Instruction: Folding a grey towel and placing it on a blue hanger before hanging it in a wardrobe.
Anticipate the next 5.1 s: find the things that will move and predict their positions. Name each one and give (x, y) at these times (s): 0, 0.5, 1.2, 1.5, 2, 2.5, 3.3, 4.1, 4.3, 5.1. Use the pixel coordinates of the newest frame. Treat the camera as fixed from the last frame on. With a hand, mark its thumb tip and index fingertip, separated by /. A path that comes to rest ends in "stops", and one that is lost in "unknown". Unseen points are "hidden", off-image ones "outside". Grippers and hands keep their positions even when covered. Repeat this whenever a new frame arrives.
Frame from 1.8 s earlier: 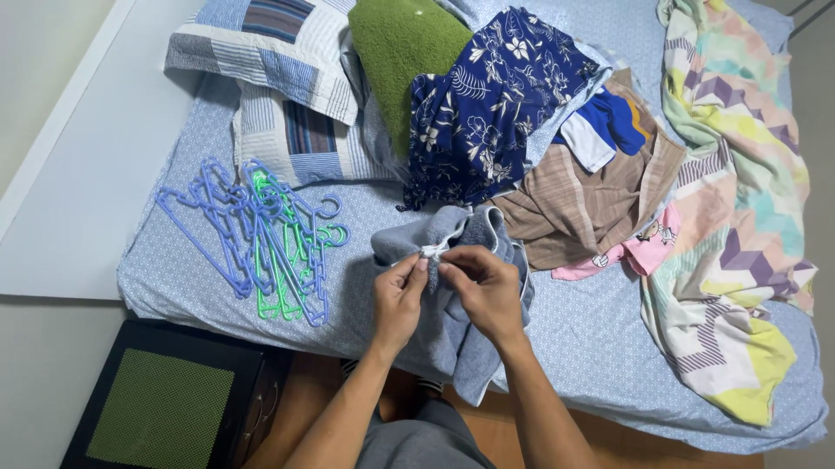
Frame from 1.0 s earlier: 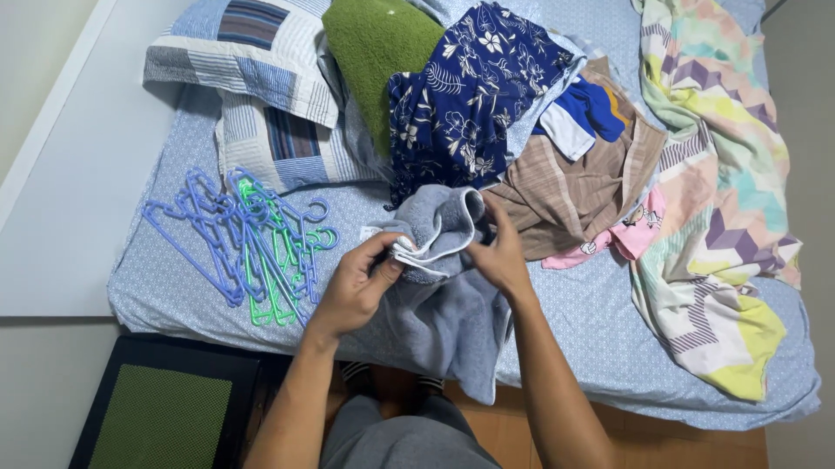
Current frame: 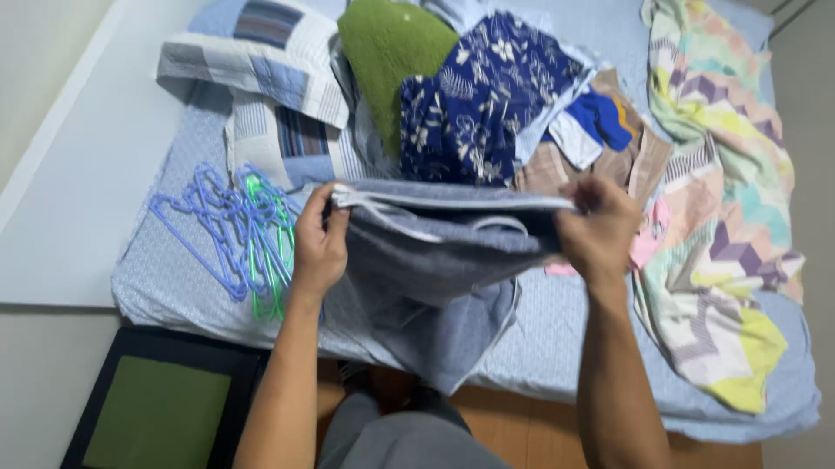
grey towel: (437, 267) (434, 269) (418, 263) (416, 278) (417, 283) (427, 265) (502, 146) (458, 268) (460, 176) (485, 205)
left hand: (342, 196)/(345, 183) (367, 215)/(373, 203) (322, 201)/(325, 186) (314, 205)/(319, 189) (345, 217)/(350, 203) (341, 202)/(345, 186) outside (407, 191)/(408, 200) (370, 20)/(388, 38) outside/(415, 35)
right hand: (555, 214)/(560, 193) (502, 213)/(505, 210) (518, 190)/(521, 192) (477, 280)/(475, 265) (480, 285)/(470, 265) (559, 193)/(558, 182) outside/(786, 10) (558, 242)/(534, 243) (683, 134)/(646, 136) (725, 43)/(709, 59)

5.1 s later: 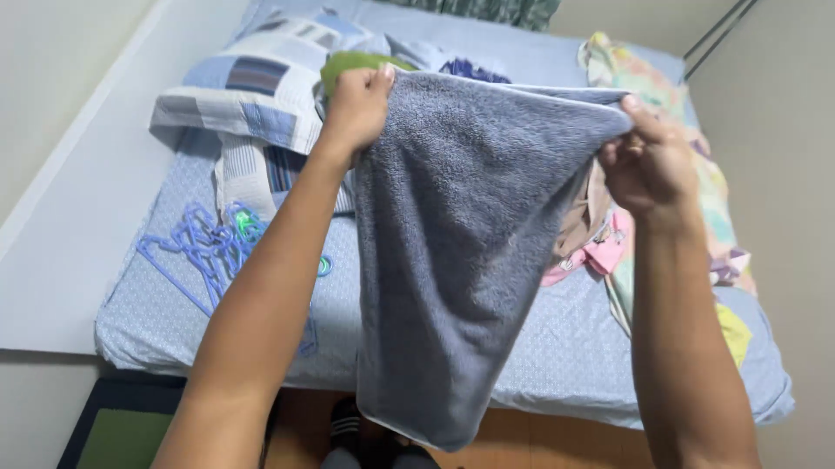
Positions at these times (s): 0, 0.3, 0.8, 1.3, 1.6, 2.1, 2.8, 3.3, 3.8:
grey towel: (457, 241) (432, 269) (441, 277) (434, 319) (447, 292) (439, 257) (421, 328) (435, 326) (441, 332)
left hand: (389, 65)/(386, 102) (387, 178)/(363, 173) (410, 284)/(387, 270) (366, 313)/(373, 306) (374, 283)/(383, 263) (390, 198)/(397, 203) (389, 373)/(377, 365) (392, 319)/(388, 319) (403, 280)/(399, 277)
right hand: (633, 98)/(623, 111) (506, 210)/(504, 216) (476, 292)/(494, 295) (521, 321)/(498, 322) (548, 311)/(541, 311) (528, 212)/(519, 213) (462, 367)/(471, 369) (490, 353)/(491, 342) (498, 321)/(508, 317)

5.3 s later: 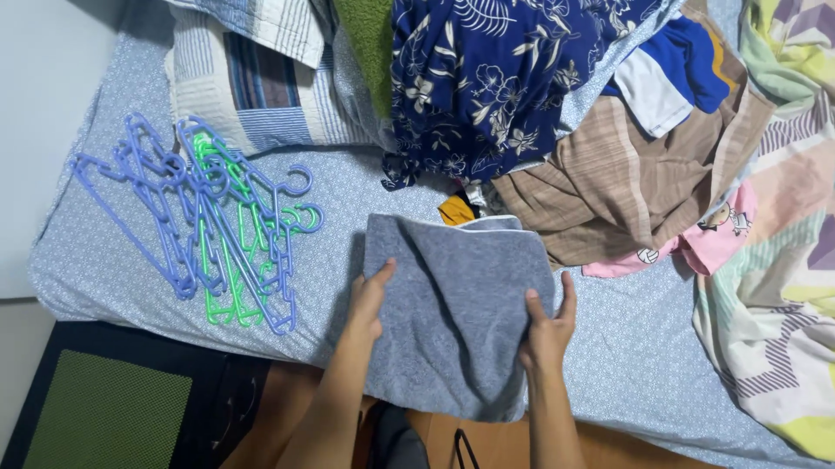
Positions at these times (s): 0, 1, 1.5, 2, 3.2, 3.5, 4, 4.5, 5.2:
grey towel: (454, 315) (441, 318) (410, 291) (388, 268) (429, 294) (434, 305) (436, 275) (424, 301) (429, 277)
blue plastic hanger: (252, 219) (252, 219) (257, 202) (259, 205) (429, 202) (453, 243) (441, 247) (460, 236) (543, 231)
left hand: (393, 261)/(397, 264) (379, 322)/(386, 278) (300, 237)/(281, 224) (302, 234)/(299, 238) (366, 279)/(390, 227) (380, 319)/(406, 267) (424, 365)/(409, 248) (374, 319)/(393, 299) (435, 316)/(322, 241)
right hand: (524, 294)/(551, 273) (398, 286)/(408, 272) (372, 275)/(381, 255) (346, 241)/(355, 222) (473, 298)/(453, 279) (437, 299)/(425, 262) (438, 240)/(444, 234) (451, 260)/(454, 215) (485, 232)/(508, 213)

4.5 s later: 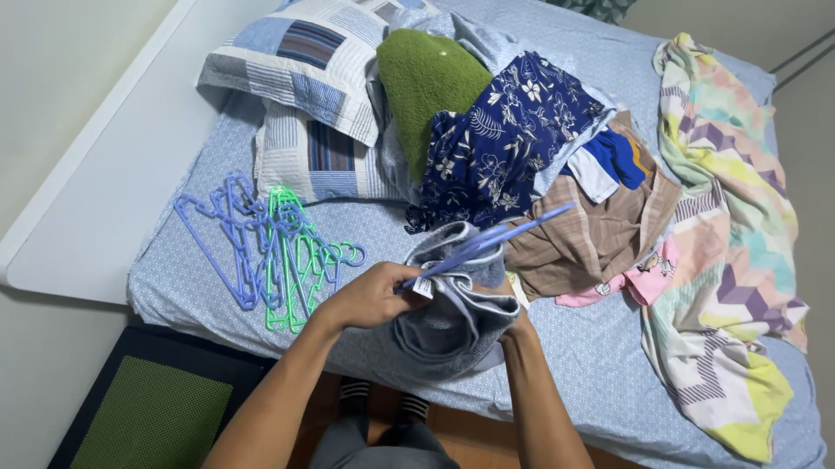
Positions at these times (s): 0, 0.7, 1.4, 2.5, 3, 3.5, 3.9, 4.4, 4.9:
grey towel: (453, 302) (460, 280) (453, 287) (444, 315) (444, 293) (444, 289) (459, 272) (462, 263) (483, 242)
blue plastic hanger: (485, 244) (526, 244) (511, 252) (426, 265) (412, 283) (423, 300) (448, 275) (424, 273) (393, 300)
left hand: (426, 305)/(436, 296) (465, 300)/(398, 255) (432, 275)/(443, 261) (410, 276)/(430, 272) (382, 266)/(403, 271) (437, 271)/(431, 259) (441, 304)/(424, 278) (419, 259)/(409, 263) (401, 270)/(394, 269)
right hand: (472, 273)/(471, 248) (493, 254)/(505, 245) (489, 275)/(490, 260) (488, 321)/(484, 312) (473, 299)/(470, 287) (453, 300)/(468, 259) (465, 267)/(470, 265) (455, 269)/(470, 283) (531, 243)/(530, 245)

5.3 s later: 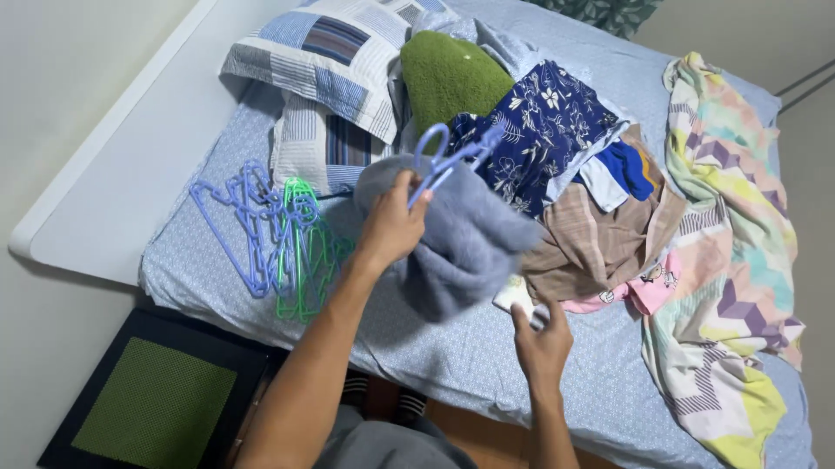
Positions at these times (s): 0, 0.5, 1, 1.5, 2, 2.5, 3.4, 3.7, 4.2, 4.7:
grey towel: (450, 241) (451, 281) (457, 244) (465, 282) (440, 277) (454, 273) (454, 263) (465, 281) (476, 298) (459, 294)
blue plastic hanger: (437, 176) (424, 196) (437, 216) (464, 193) (463, 192) (451, 220) (486, 213) (482, 224) (479, 226) (509, 209)
left hand: (426, 188)/(416, 184) (414, 209)/(411, 209) (444, 224)/(436, 229) (422, 254)/(401, 253) (439, 231)/(417, 250) (417, 229)/(390, 228) (395, 203)/(383, 218) (441, 246)/(426, 240) (466, 285)/(468, 265) (432, 264)/(429, 245)
right hand: (522, 301)/(537, 295) (505, 200)/(501, 206) (491, 231)/(512, 183) (507, 182)/(512, 197) (480, 255)/(493, 219) (477, 243)/(481, 237) (503, 261)/(513, 224) (515, 250)/(511, 224) (514, 243)/(515, 233) (547, 239)/(540, 230)

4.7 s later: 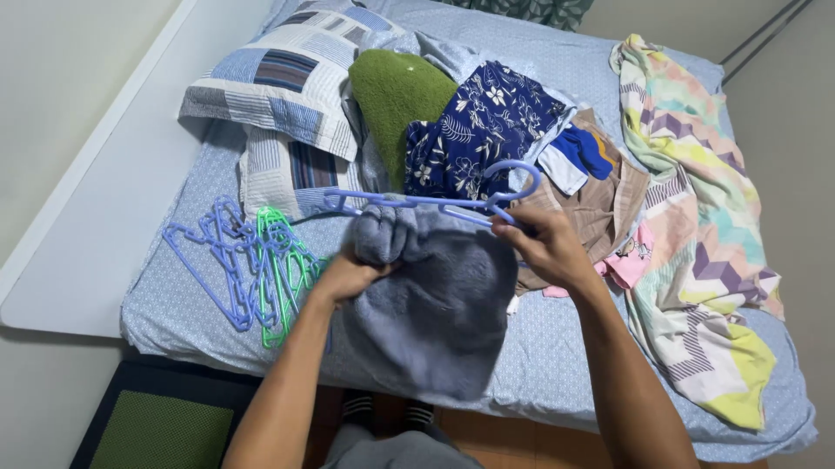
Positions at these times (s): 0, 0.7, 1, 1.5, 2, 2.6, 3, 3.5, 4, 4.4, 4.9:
grey towel: (431, 297) (443, 315) (445, 273) (441, 205) (409, 242) (454, 241) (455, 264) (455, 268) (455, 295) (448, 286) (458, 308)
blue plastic hanger: (463, 208) (461, 209) (464, 191) (484, 151) (489, 145) (468, 167) (498, 161) (475, 193) (466, 214) (459, 217) (460, 224)
left hand: (402, 272)/(399, 254) (387, 260)/(374, 239) (393, 241)/(386, 223) (477, 264)/(449, 230) (479, 266)/(470, 245) (412, 176)/(375, 162) (390, 170)/(392, 196) (407, 223)/(375, 205) (390, 222)/(380, 227) (361, 235)/(347, 229) (422, 275)/(414, 244)
right hand: (502, 231)/(496, 224) (504, 239)/(493, 233) (511, 223)/(502, 219) (494, 177)/(488, 183) (503, 177)/(495, 171) (504, 198)/(497, 193) (536, 193)/(528, 190) (513, 224)/(506, 213) (504, 235)/(496, 228) (497, 250)/(491, 243) (509, 251)/(498, 238)

